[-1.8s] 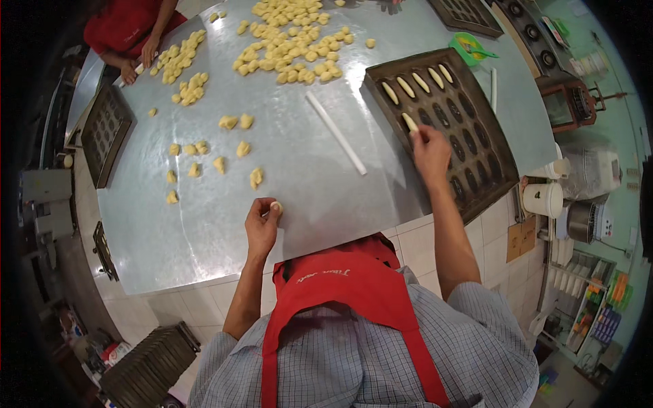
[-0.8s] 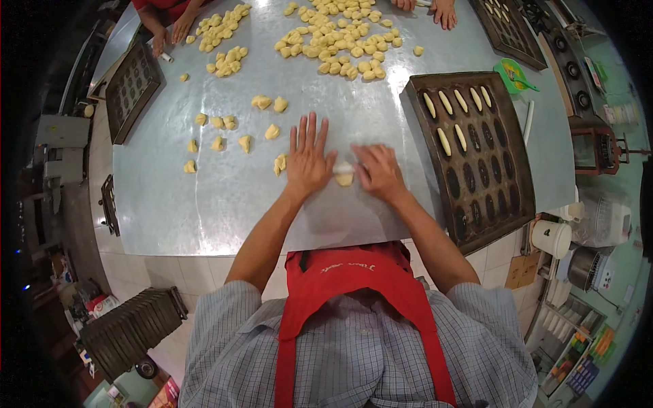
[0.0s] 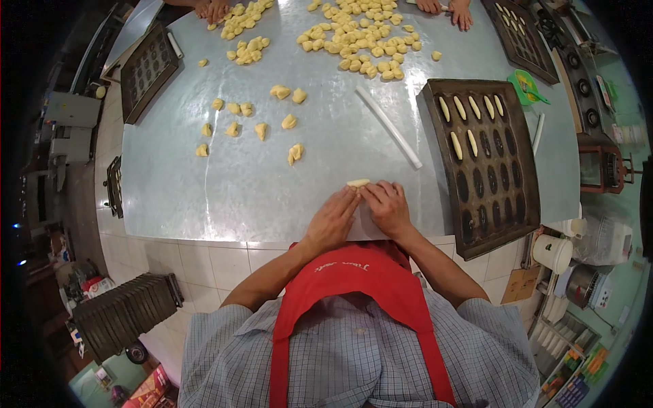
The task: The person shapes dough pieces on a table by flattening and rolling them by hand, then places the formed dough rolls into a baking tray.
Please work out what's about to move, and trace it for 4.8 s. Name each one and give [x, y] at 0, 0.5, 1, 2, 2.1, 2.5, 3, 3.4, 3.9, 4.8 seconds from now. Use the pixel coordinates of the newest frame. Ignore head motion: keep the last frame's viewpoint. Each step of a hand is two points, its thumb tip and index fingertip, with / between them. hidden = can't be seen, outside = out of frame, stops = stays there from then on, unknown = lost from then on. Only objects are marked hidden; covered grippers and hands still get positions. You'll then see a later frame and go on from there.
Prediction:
white rolling pin: [389, 126] [389, 126] [389, 126] [377, 157] [368, 172] [355, 191] [387, 127] stops
yellow dough piece: [358, 184] [357, 187] [357, 190] [489, 142] stops
yellow dough piece: [295, 153] [296, 151] [291, 176] [346, 171] [346, 171] [345, 177] [343, 181] [342, 183] [342, 186] [503, 140]
yellow dough piece: [261, 131] [261, 131] [261, 131] [261, 131] [261, 131] [261, 131] [261, 131] [261, 131] [276, 145] [346, 172]
left hand: [353, 215]/[357, 191] [297, 158]/[291, 141] [293, 181]/[291, 168] [347, 188]/[347, 164] [343, 178]/[341, 149] [338, 197]/[336, 167] [344, 209]/[344, 189] [264, 150]/[257, 143] [280, 149]/[275, 142] [341, 174]/[337, 161]
right hand: [366, 195]/[362, 186] [336, 182]/[345, 153] [368, 195]/[367, 180] [372, 170]/[373, 157] [366, 181]/[366, 167] [359, 198]/[363, 179] [356, 190]/[349, 179] [325, 204]/[328, 170] [350, 194]/[349, 175] [414, 128]/[424, 115]

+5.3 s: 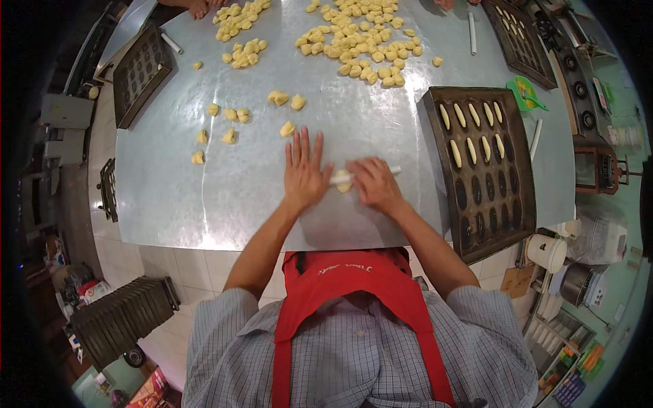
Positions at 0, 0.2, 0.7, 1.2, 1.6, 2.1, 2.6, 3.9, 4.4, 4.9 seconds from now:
white rolling pin: [352, 177] [352, 189] [394, 138] stops
yellow dough piece: [344, 182] [345, 181] [348, 190] [394, 173] [428, 160] [467, 147] [511, 141] [513, 147] stops
yellow dough piece: [198, 157] [198, 157] [198, 157] [198, 157] [215, 158] [281, 192] [313, 192] hidden hidden [337, 195]
yellow dough piece: [202, 136] [202, 136] [202, 136] [202, 136] [202, 136] [202, 136] [202, 136] [202, 136] [202, 136] [226, 150]
left hand: [332, 165]/[324, 134] [332, 182]/[328, 152] [343, 199]/[341, 175] [259, 175]/[251, 166] [226, 153]/[219, 152] [281, 190]/[273, 184] [310, 192]/[302, 182] [340, 185]/[333, 162] [256, 174]/[249, 166] [236, 147]/[230, 147]
right hand: [357, 178]/[353, 162] [356, 191]/[358, 173] [356, 192]/[351, 175] [329, 204]/[329, 175] [327, 193]/[335, 164] [463, 155]/[465, 152] [502, 145]/[510, 141] [355, 180]/[346, 164] [326, 205]/[328, 173] [345, 202]/[344, 184]

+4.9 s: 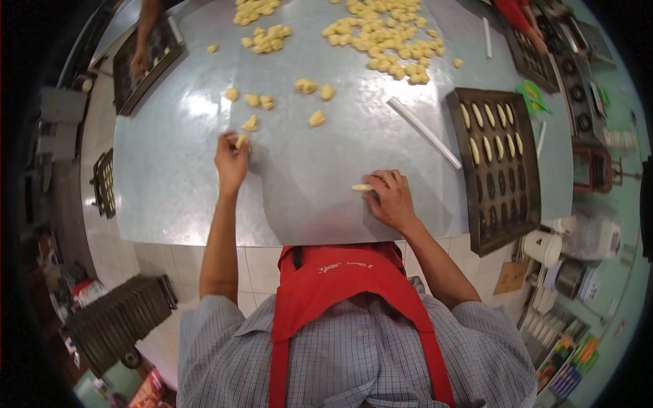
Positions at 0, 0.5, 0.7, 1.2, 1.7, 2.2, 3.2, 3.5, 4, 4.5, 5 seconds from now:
white rolling pin: [425, 132] [425, 132] [425, 132] [403, 176] [403, 175] [426, 159] [426, 159] [426, 159] [407, 170] [386, 172] [413, 158]
yellow dough piece: [362, 188] [477, 181] [475, 180] [478, 185] stops
yellow dough piece: [241, 142] [340, 178] [362, 173] [378, 172] [376, 178] [369, 183] [384, 184] [489, 180] stops
yellow dough piece: [250, 123] [250, 123] [250, 123] [250, 123] [250, 123] [250, 123] [276, 153] [329, 175] [374, 173] [373, 171] [373, 180]
left hand: [249, 139]/[241, 140] [334, 176]/[327, 171] [354, 171]/[348, 165] [366, 175]/[365, 145] [367, 214]/[372, 186] [368, 210]/[370, 192] [278, 153]/[271, 150] [322, 170]/[314, 162] [366, 180]/[365, 168] [357, 163]/[355, 131] [368, 188]/[367, 164]
right hand: [366, 196]/[367, 177] [475, 187]/[480, 182] [468, 181]/[477, 172] [388, 177]/[386, 162] [392, 185]/[397, 169] [376, 179]/[369, 170] [397, 193]/[398, 183] [488, 186]/[490, 181] [409, 178]/[414, 166] [380, 176]/[383, 157] [380, 182]/[377, 164]

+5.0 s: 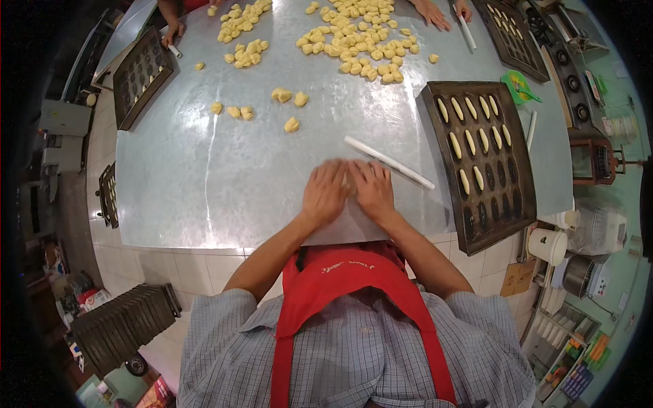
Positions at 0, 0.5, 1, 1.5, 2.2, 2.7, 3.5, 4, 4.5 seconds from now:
white rolling pin: [390, 162] [390, 162] [390, 162] [390, 162] [383, 179] [367, 204] [397, 144] stops
yellow dough piece: [348, 181] [343, 186] [338, 191] [492, 174] stops
yellow dough piece: [234, 111] [234, 111] [227, 130] [292, 180] [355, 184] [351, 184] [346, 194] [343, 200] [500, 169]
left hand: [346, 189]/[343, 165] [285, 168]/[278, 156] [236, 124]/[230, 120] [290, 178]/[285, 174] [348, 194]/[348, 169] [340, 214]/[341, 183] [299, 186]/[296, 175] [275, 165]/[270, 153] [271, 151]/[263, 136]
right hand: [359, 182]/[355, 165] [329, 188]/[333, 163] [337, 198]/[341, 178] [490, 176]/[493, 172] [376, 182]/[375, 169] [362, 209]/[367, 194] [328, 195]/[334, 168] [338, 203]/[346, 180] [497, 172]/[501, 169]

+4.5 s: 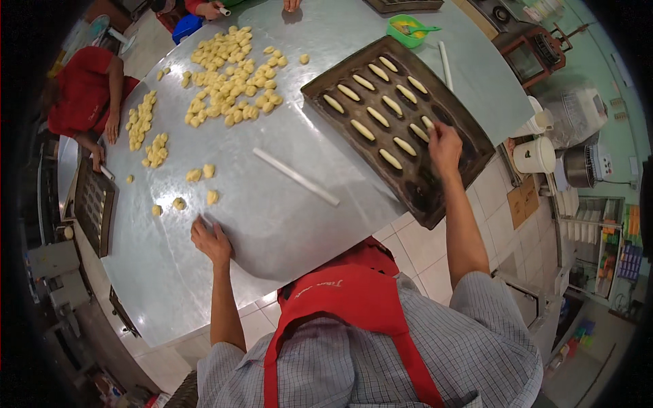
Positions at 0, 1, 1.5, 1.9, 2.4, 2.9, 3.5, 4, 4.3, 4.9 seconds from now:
white rolling pin: [296, 176] [284, 211] [305, 189] [329, 144] [329, 144] [329, 144] [329, 144] [327, 168] [290, 199] [309, 181]
yellow dough piece: [212, 198] [281, 212] [283, 215] [287, 222] [287, 218] [287, 214] [441, 112] stops
yellow dough piece: [196, 174] [196, 174] [196, 174] [196, 174] [196, 174] [196, 197] [255, 238] [289, 211] stops
yellow dough piece: [190, 176] [190, 176] [190, 176] [190, 176] [190, 176] [192, 204] [217, 236] stops
left hand: [214, 222]/[202, 214] [274, 209]/[254, 184] [296, 244]/[288, 220] [292, 251]/[287, 231] [202, 194]/[196, 187] [201, 208]/[196, 193] [259, 238]/[253, 231] [292, 231]/[291, 208] [270, 190]/[251, 166] [290, 218]/[277, 198]
right hand: [427, 128]/[431, 122] [300, 208]/[286, 198] [311, 202]/[311, 190] [302, 230]/[292, 220] [267, 227]/[262, 203] [305, 217]/[301, 205] [442, 115]/[447, 106] [327, 176]/[326, 161] [292, 200]/[284, 188] [297, 207]/[289, 192]

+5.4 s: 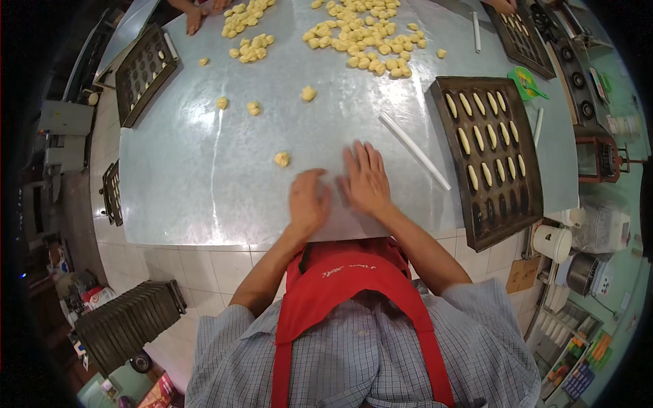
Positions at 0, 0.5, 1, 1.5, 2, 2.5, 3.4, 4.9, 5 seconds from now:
white rolling pin: [416, 151] [416, 151] [416, 151] [398, 168] [380, 185] [406, 161] [406, 161] [381, 176] [378, 195]
yellow dough piece: [363, 181] [359, 192] [483, 208] stops
yellow dough piece: [282, 159] [284, 166] [338, 176] [371, 176] [367, 176] [368, 186] [354, 190] [496, 205] [496, 205]
yellow dough piece: [308, 94] [308, 94] [308, 94] [308, 94] [308, 94] [308, 94] [308, 99] [368, 178] [366, 182]
left hand: [327, 186]/[322, 171] [293, 171]/[285, 164] [334, 174]/[332, 167] [357, 191]/[365, 172] [351, 176]/[352, 145] [361, 193]/[365, 169] [315, 107]/[311, 100] [355, 166]/[353, 134] [355, 190]/[357, 159]
right hand: [346, 174]/[349, 152] [351, 193]/[358, 173] [479, 211]/[487, 207] [394, 178]/[400, 163] [370, 191]/[379, 172] [377, 188]/[373, 172] [347, 191]/[356, 167] [377, 176]/[382, 158] [377, 201]/[383, 184]

